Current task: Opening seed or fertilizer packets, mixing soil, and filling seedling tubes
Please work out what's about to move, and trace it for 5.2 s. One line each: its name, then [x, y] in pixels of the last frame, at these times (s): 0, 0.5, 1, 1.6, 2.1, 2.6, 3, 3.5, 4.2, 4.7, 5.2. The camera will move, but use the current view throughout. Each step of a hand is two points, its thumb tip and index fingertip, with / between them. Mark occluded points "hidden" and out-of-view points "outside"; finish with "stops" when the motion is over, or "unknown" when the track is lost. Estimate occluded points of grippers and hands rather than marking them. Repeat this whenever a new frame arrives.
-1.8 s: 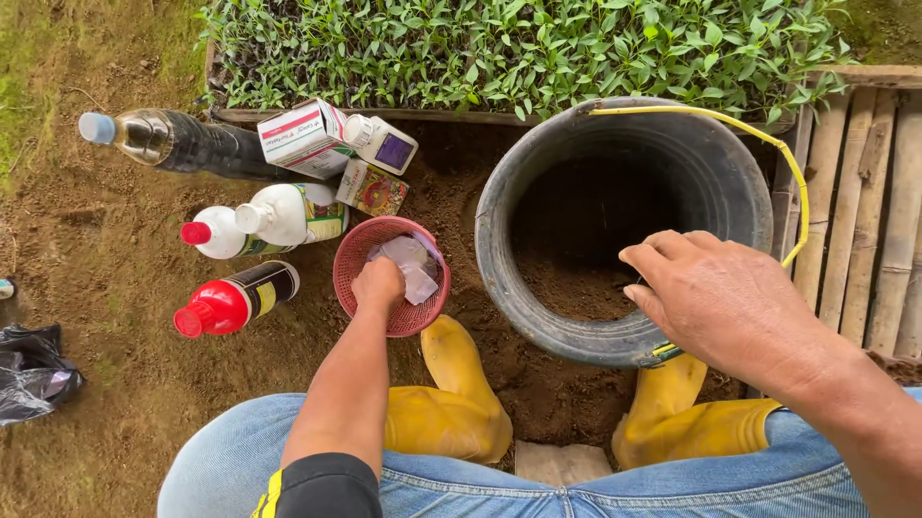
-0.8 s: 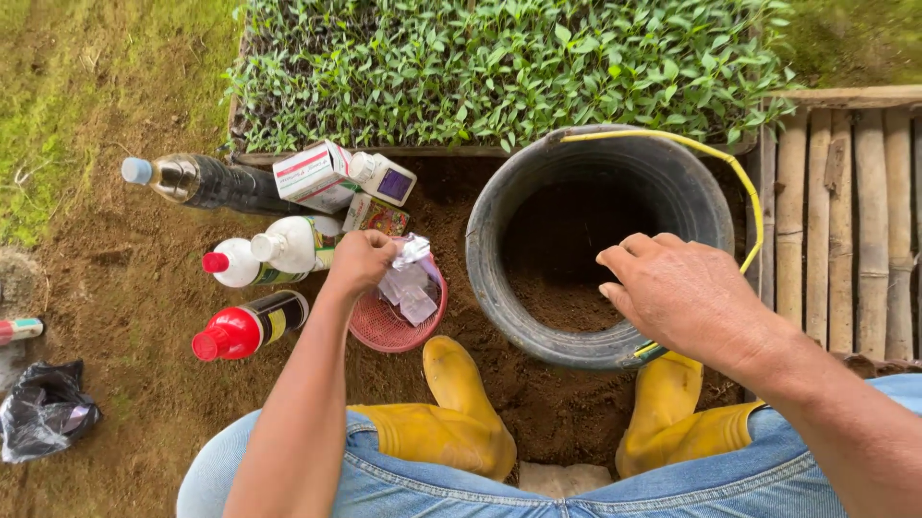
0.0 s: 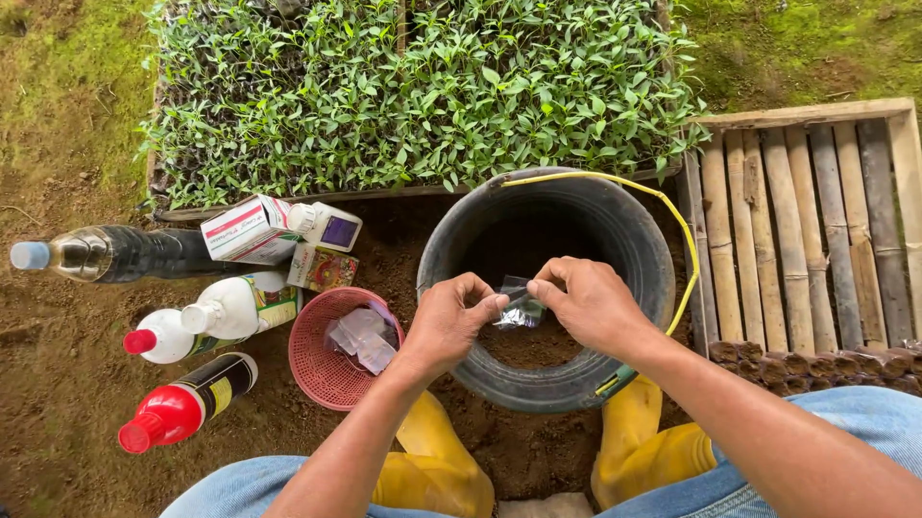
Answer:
small clear plastic seedling bag: [517, 298] [546, 270] [535, 289] [544, 297] [534, 293] [532, 285] [530, 291] [530, 280] [521, 261] [521, 254] [525, 254]
left hand: [503, 300]/[496, 306] [501, 279]/[491, 254] [527, 282]/[527, 283] [538, 264]/[542, 288] [537, 268]/[540, 286] [524, 261]/[536, 279] [522, 262]/[521, 287] [511, 260]/[515, 286] [526, 267]/[518, 269] [511, 258]/[508, 261] [509, 261]/[517, 245]
right hand: [535, 284]/[533, 294] [565, 252]/[557, 261] [553, 271]/[538, 275] [557, 253]/[548, 287] [538, 258]/[537, 285] [544, 254]/[536, 303] [537, 265]/[535, 295] [536, 269]/[534, 291] [541, 259]/[536, 274] [551, 253]/[543, 270] [551, 253]/[542, 269]

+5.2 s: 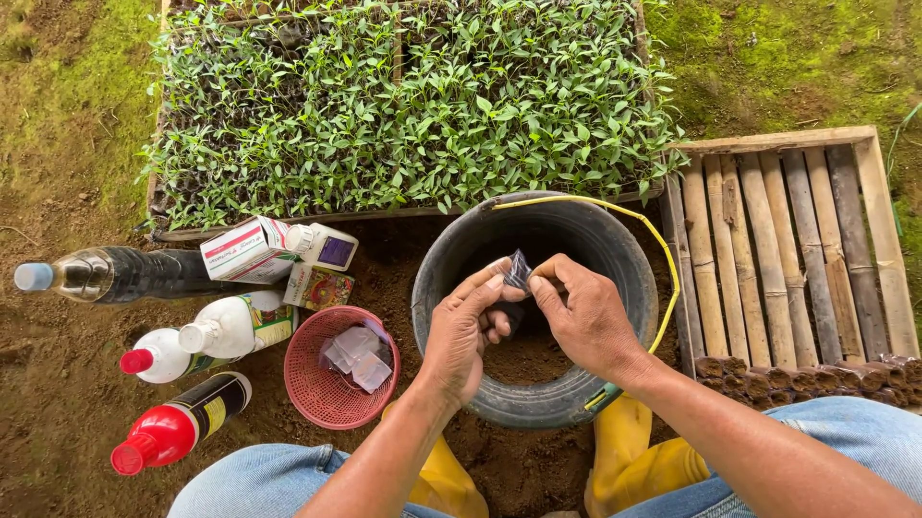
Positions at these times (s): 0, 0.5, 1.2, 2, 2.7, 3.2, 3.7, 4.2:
small clear plastic seedling bag: [516, 273] [510, 248] [483, 258] [486, 256] [493, 259] [494, 255] [504, 263] [495, 252]
thin twig: hidden hidden hidden [567, 329] hidden hidden hidden [603, 240]
left hand: [500, 280]/[508, 265] [496, 274]/[497, 247] [477, 287]/[474, 252] [479, 283]/[478, 252] [486, 288]/[483, 255] [486, 281]/[483, 248] [497, 290]/[493, 257] [479, 283]/[486, 246]
right hand: [540, 273]/[532, 288] [546, 313]/[553, 303] [554, 339]/[551, 322] [545, 302]/[542, 301] [554, 325]/[560, 314] [551, 321]/[554, 311] [557, 330]/[548, 329] [621, 257]/[616, 255]

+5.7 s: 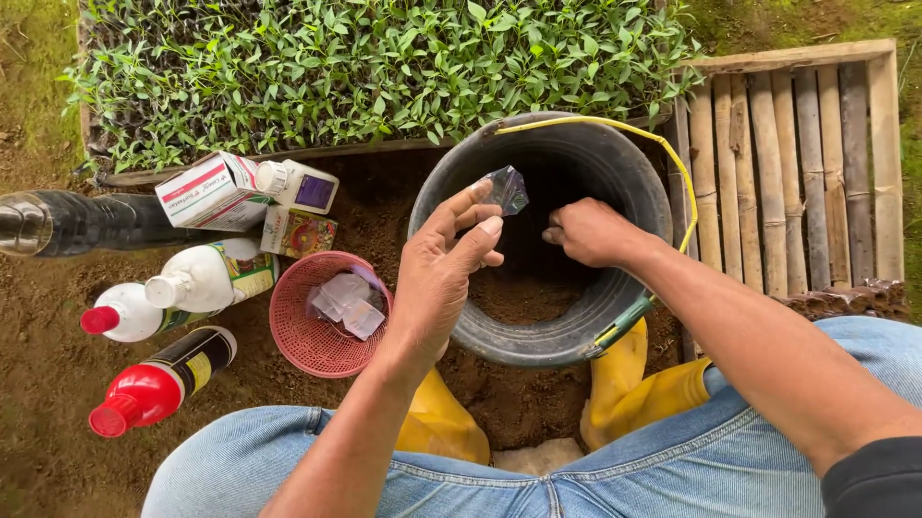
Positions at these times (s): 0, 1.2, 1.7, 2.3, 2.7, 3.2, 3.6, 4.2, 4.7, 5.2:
small clear plastic seedling bag: [504, 190] [499, 193] [502, 193] [502, 194] [499, 193] [498, 191] [485, 195] [488, 215] [531, 255] [528, 262]
left hand: [497, 220]/[488, 183] [494, 224]/[485, 187] [497, 225]/[487, 187] [497, 226]/[487, 187] [494, 225]/[484, 187] [495, 222]/[485, 184] [488, 227]/[478, 185] [493, 255]/[491, 216] [532, 295]/[539, 265] [538, 291]/[546, 262]
right hand: [545, 233]/[558, 237] [542, 239]/[543, 257] [549, 250]/[543, 251] [543, 229]/[555, 256] [549, 220]/[538, 200] [518, 291]/[541, 275] [521, 276]/[513, 281] [575, 181]/[547, 200] [577, 162]/[557, 191] [571, 175]/[554, 219]

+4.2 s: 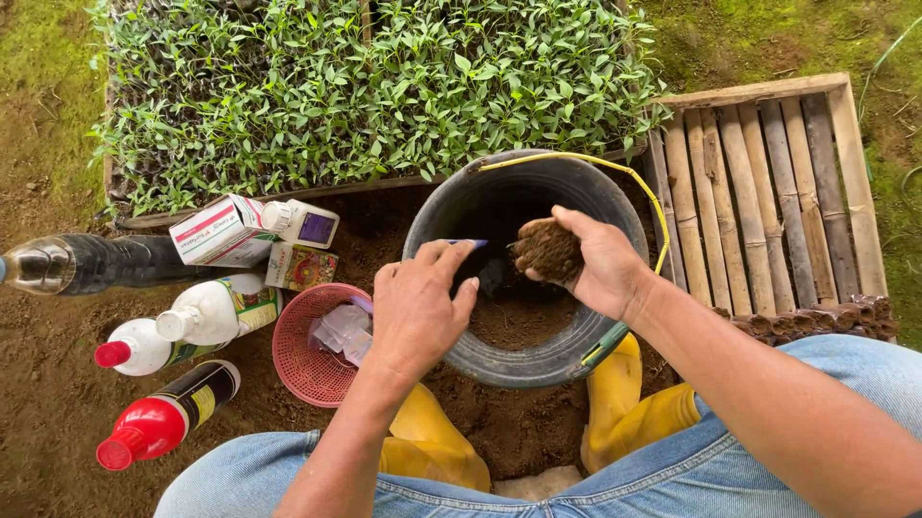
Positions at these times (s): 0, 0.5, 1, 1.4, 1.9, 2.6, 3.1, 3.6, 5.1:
small clear plastic seedling bag: [470, 245] [512, 281] [510, 287] [516, 268] [490, 245] [499, 263] [507, 276] [501, 267] [498, 261]
left hand: [475, 281]/[473, 245] [515, 318]/[520, 290] [520, 314]/[526, 286] [519, 312]/[524, 286] [505, 282]/[502, 245] [509, 303]/[506, 279] [519, 312]/[522, 285] [514, 308]/[510, 281] [502, 303]/[506, 277]
right hand: [548, 211]/[524, 229] [545, 195]/[528, 221] [536, 206]/[524, 246] [537, 205]/[518, 186] [500, 336]/[520, 312] [539, 184]/[530, 214] [540, 197]/[518, 237] [539, 254]/[507, 268] [537, 185]/[515, 211]

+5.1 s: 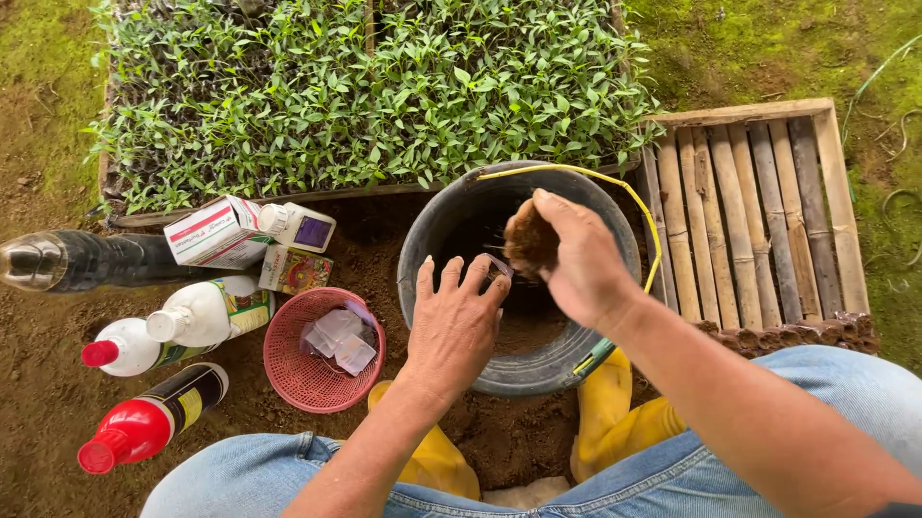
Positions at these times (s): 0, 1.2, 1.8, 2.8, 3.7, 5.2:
small clear plastic seedling bag: [496, 268] [498, 273] [486, 268] [468, 276] [446, 260] [489, 288]
left hand: [498, 309]/[503, 283] [501, 312]/[506, 285] [446, 259]/[482, 271] [441, 245]/[488, 267] [413, 230]/[460, 239] [459, 249]/[502, 281]
right hand: [537, 194]/[514, 219] [503, 296]/[475, 254] [487, 292]/[470, 261] [514, 287]/[451, 254] [521, 246]/[496, 231] [534, 166]/[538, 221]

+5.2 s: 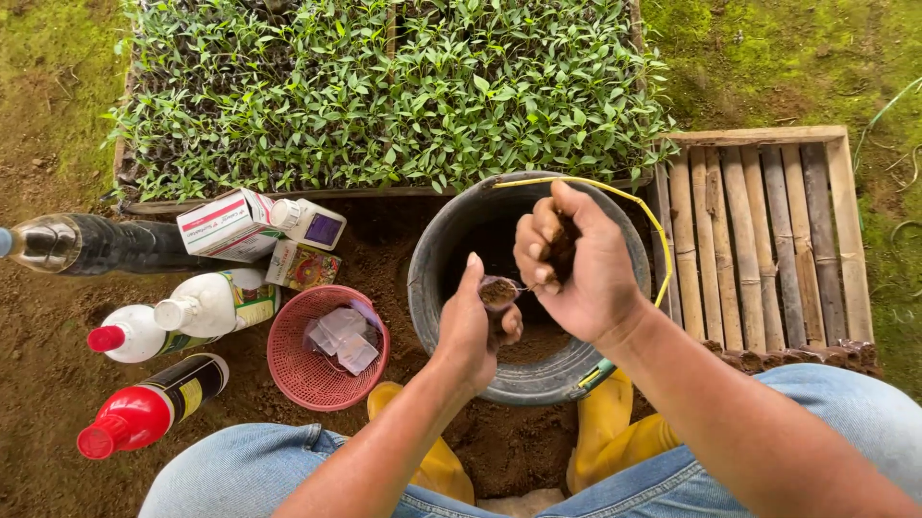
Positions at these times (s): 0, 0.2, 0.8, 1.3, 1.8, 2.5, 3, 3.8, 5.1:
small clear plastic seedling bag: [498, 296] [509, 306] [507, 313] [504, 294] [482, 282] [474, 275] stops
left hand: [471, 256]/[512, 290] [491, 268]/[526, 300] [496, 261]/[511, 300] [480, 253]/[504, 282] [453, 248]/[495, 277] [446, 241]/[484, 272] [448, 240]/[484, 274] [441, 236]/[475, 268] [449, 239]/[478, 271]
right hand: [554, 179]/[556, 234] [540, 202]/[538, 255] [532, 234]/[530, 287] [545, 233]/[502, 270] [501, 275]/[486, 277] [485, 318]/[456, 282] [483, 304]/[460, 272] [483, 315]/[456, 273] [480, 307]/[456, 274]

